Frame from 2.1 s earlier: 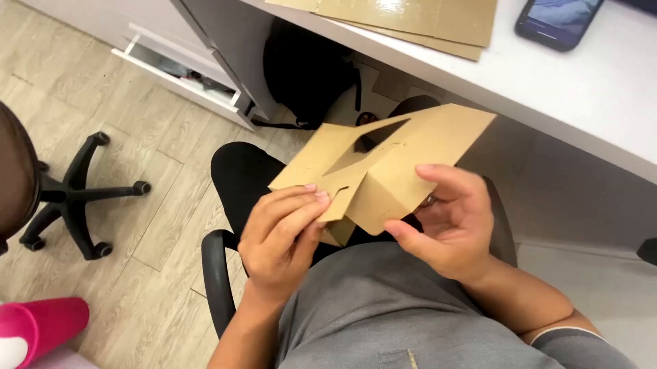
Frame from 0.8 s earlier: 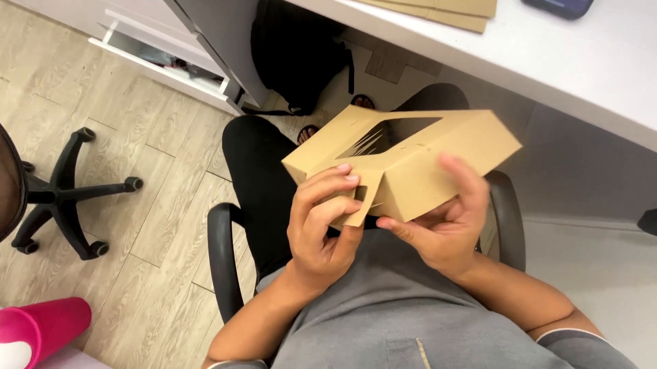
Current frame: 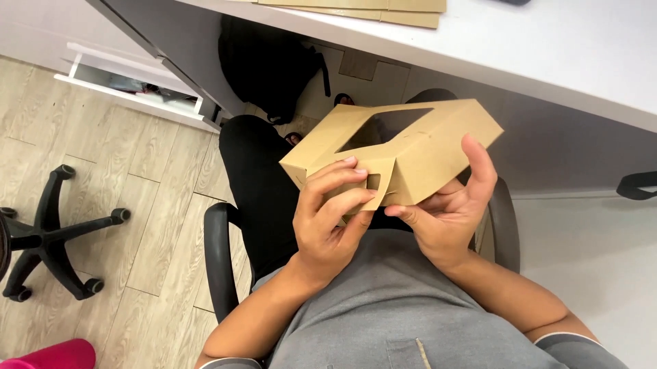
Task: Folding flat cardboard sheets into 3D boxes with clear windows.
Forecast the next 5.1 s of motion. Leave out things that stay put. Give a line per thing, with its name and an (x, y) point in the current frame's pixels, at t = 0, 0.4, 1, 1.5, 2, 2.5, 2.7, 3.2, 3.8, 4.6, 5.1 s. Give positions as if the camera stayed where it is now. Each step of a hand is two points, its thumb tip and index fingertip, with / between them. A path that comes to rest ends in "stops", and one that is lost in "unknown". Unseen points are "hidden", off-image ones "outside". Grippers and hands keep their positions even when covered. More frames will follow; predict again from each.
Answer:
kraft cardboard box with clear window: (390, 152) (401, 151) (372, 154) (353, 171) (329, 162) (349, 181) (352, 186) (386, 184) (393, 175) (281, 213) (265, 215)
left hand: (368, 200)/(369, 194) (377, 196)/(385, 194) (349, 199)/(349, 197) (322, 219)/(312, 215) (327, 221)/(307, 207) (326, 229)/(306, 227) (316, 214)/(306, 202) (368, 231)/(376, 219) (391, 236)/(407, 234) (171, 252)/(95, 255) (345, 273)/(322, 259)
right hand: (390, 209)/(469, 146) (400, 203)/(514, 156) (375, 209)/(438, 135) (343, 241)/(406, 188) (347, 247)/(385, 198) (351, 249)/(386, 220) (368, 242)/(349, 242) (371, 249)/(351, 250) (352, 244)/(349, 241) (370, 192)/(365, 166) (337, 207)/(327, 218)

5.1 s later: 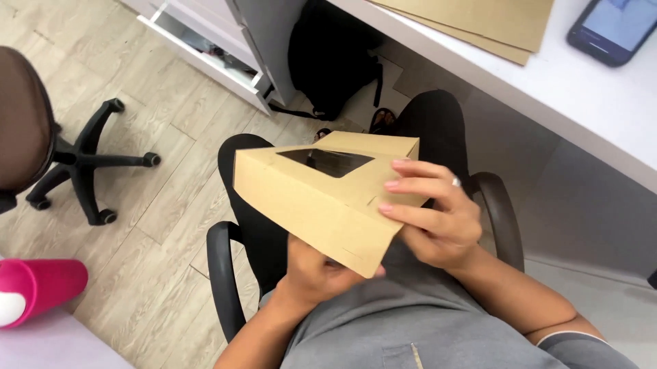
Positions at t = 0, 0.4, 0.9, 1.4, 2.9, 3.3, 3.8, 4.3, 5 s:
kraft cardboard box with clear window: (326, 190) (351, 170) (404, 158) (392, 170) (331, 193) (333, 190) (341, 183) (368, 178) (359, 179)
left hand: (384, 266)/(364, 247) (355, 226)/(347, 225) (411, 214)/(413, 211) (406, 213)/(420, 220) (350, 226)/(361, 237) (341, 230)/(345, 234) (361, 228)/(363, 230) (392, 225)/(395, 226) (405, 227)/(407, 223)
right hand: (396, 203)/(387, 209) (416, 203)/(406, 199) (437, 231)/(446, 218) (443, 226)/(449, 222) (388, 224)/(392, 221) (398, 225)/(397, 223) (409, 218)/(409, 221) (430, 226)/(432, 230) (426, 220)/(422, 223)

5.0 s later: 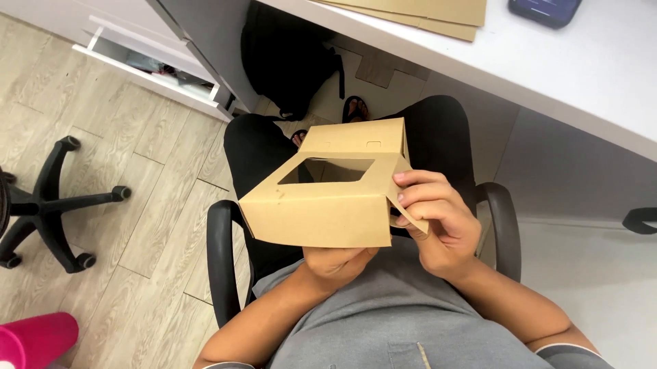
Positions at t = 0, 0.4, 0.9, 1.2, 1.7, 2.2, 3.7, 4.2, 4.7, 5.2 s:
kraft cardboard box with clear window: (328, 187) (321, 191) (296, 195) (285, 201) (283, 183) (315, 162) (342, 170) (346, 170) (350, 181) (356, 161)
left hand: (383, 226)/(384, 223) (370, 231)/(371, 225) (348, 230)/(346, 227) (340, 227)/(339, 224) (355, 214)/(354, 208) (378, 186)/(370, 174) (403, 222)/(401, 216) (410, 226)/(410, 224) (424, 229)/(422, 219) (409, 218)/(410, 211)
right hand: (402, 216)/(399, 219) (395, 217)/(395, 214) (365, 221)/(367, 204) (354, 213)/(359, 208) (372, 190)/(379, 189) (393, 170)/(391, 166) (424, 211)/(421, 201) (434, 216)/(430, 211) (446, 219)/(442, 213) (437, 212)/(438, 207)

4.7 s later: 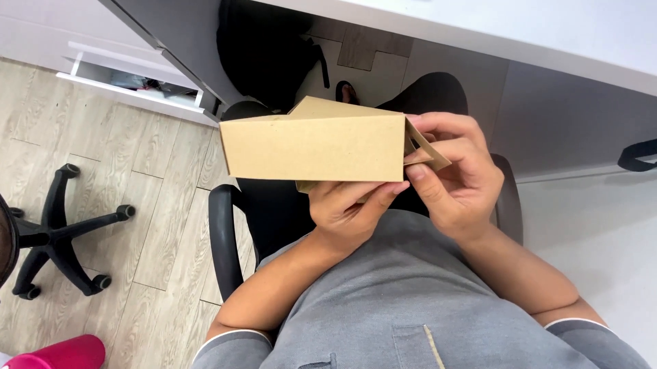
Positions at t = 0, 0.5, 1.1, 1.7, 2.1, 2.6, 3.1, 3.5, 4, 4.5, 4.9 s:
kraft cardboard box with clear window: (320, 144) (323, 123) (323, 120) (322, 130) (315, 140) (319, 144) (315, 141) (302, 142) (348, 88) (229, 167) (207, 185)
left hand: (400, 180)/(396, 171) (383, 172)/(383, 165) (381, 164)/(384, 155) (392, 172)/(384, 162) (382, 178)/(378, 175) (385, 172)/(379, 167) (371, 167)/(375, 173) (363, 164)/(364, 153) (269, 160)/(209, 105) (183, 178)/(201, 187) (180, 222)/(192, 209)
right hand: (416, 164)/(412, 159) (407, 159)/(408, 154) (400, 148)/(405, 145) (404, 152)/(406, 151) (388, 162)/(391, 156) (405, 166)/(405, 150) (380, 182)/(403, 156) (373, 180)/(386, 148) outside (266, 174)/(244, 80) (222, 152)/(196, 119)

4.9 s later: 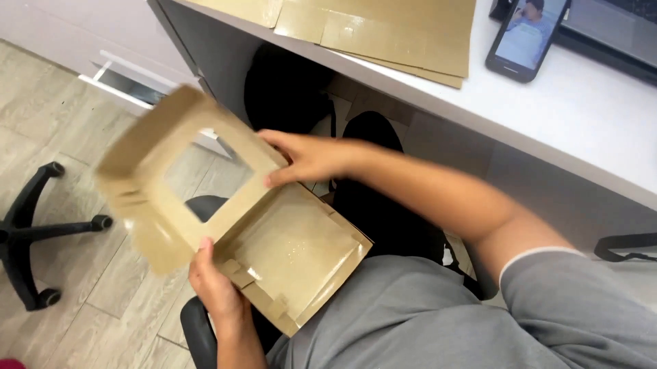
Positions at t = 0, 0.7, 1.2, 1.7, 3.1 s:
kraft cardboard box with clear window: (241, 210) (201, 217) (221, 208) (262, 192) (302, 143)
left hand: (205, 242)/(217, 231) (166, 248)/(186, 236) (185, 238)/(204, 237) (224, 208)/(243, 206) (267, 152)/(275, 158)
right hand: (269, 183)/(248, 149) outside outside/(280, 4) outside unknown

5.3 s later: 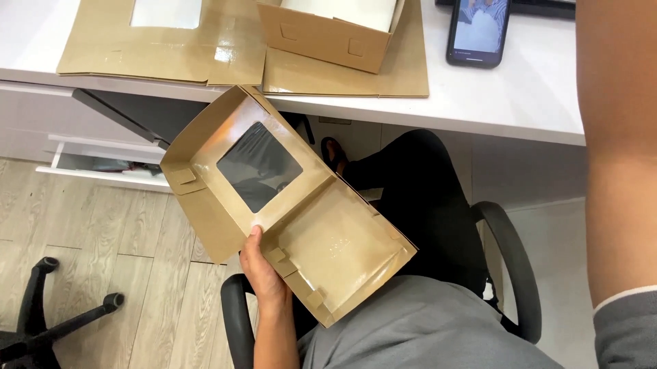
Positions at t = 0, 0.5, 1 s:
kraft cardboard box with clear window: (287, 205) (273, 198) (287, 205)

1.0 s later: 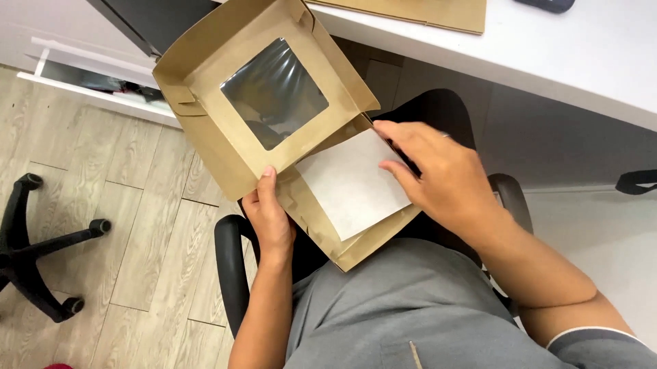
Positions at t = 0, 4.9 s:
white paper liner sheet: (354, 182) (344, 194)

